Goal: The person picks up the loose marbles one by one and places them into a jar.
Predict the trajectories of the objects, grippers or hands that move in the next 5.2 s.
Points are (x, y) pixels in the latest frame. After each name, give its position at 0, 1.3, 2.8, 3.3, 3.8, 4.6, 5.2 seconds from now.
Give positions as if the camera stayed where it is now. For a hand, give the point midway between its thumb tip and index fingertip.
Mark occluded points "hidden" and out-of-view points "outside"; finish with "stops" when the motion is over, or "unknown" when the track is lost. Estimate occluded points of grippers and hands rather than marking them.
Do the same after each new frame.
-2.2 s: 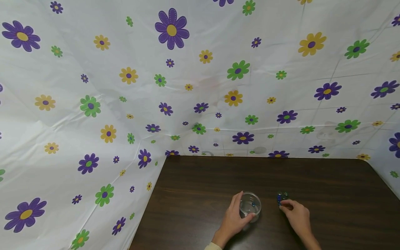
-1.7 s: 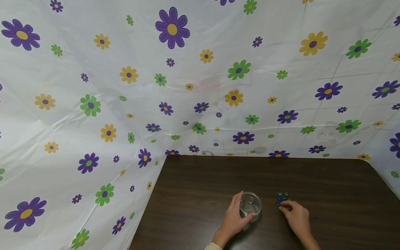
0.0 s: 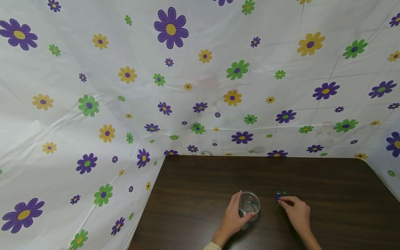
small glass marble: (279, 201) (253, 197) (252, 199) hidden hidden hidden hidden
right hand: (283, 203) (258, 198) (256, 199) (259, 198) (275, 197) (293, 202) (293, 204)

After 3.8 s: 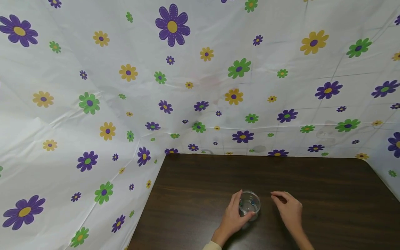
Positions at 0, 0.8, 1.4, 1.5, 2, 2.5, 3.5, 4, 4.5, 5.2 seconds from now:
dark blue glass marble: (286, 203) (286, 203) (286, 203) (286, 203) (286, 203) (286, 203) (286, 203) (287, 202) (275, 196) (255, 195)
right hand: (276, 197) (293, 202) (293, 204) (293, 204) (291, 203) (291, 204) (292, 205) (294, 204) (279, 197) (260, 196)

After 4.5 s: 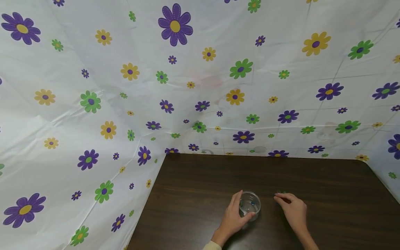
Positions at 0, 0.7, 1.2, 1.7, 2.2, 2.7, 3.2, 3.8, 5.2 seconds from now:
dark blue glass marble: (275, 197) (255, 195) (250, 200) (250, 200) (250, 200) hidden hidden hidden hidden
right hand: (279, 198) (260, 196) (254, 200) (254, 201) (254, 201) (254, 200) (261, 197) (286, 197) (287, 207)

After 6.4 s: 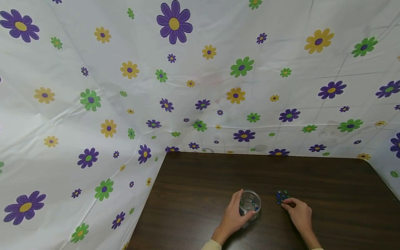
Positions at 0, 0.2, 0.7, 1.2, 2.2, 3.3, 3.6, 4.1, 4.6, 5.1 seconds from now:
green glass marble: (283, 203) (283, 203) (283, 204) (282, 202) (254, 196) (253, 198) (252, 199) hidden hidden hidden
right hand: (287, 206) (287, 206) (288, 206) (287, 204) (259, 197) (257, 199) (256, 199) (261, 196) (276, 197) (290, 200)

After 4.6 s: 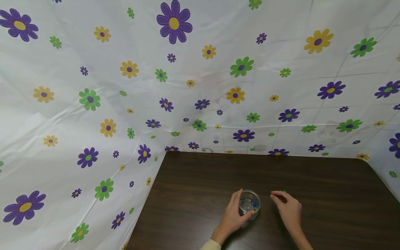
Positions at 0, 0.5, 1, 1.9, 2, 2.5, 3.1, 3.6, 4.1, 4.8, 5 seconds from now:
blue glass marble: (287, 198) (287, 198) (287, 198) (287, 198) (287, 198) (287, 198) (287, 198) (288, 197) (287, 195) (270, 189) (265, 190)
right hand: (275, 196) (289, 198) (296, 200) (294, 198) (294, 198) (293, 198) (293, 198) (295, 198) (293, 196) (275, 189) (269, 190)

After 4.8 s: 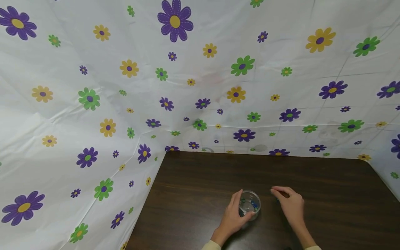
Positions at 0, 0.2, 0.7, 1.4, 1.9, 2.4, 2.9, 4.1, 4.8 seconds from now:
blue glass marble: (271, 190) (266, 190) (255, 194) (251, 199) (251, 198) (251, 198) hidden hidden hidden
right hand: (276, 189) (270, 190) (260, 195) (255, 199) (255, 199) (255, 199) (256, 199) (287, 192) (291, 196)

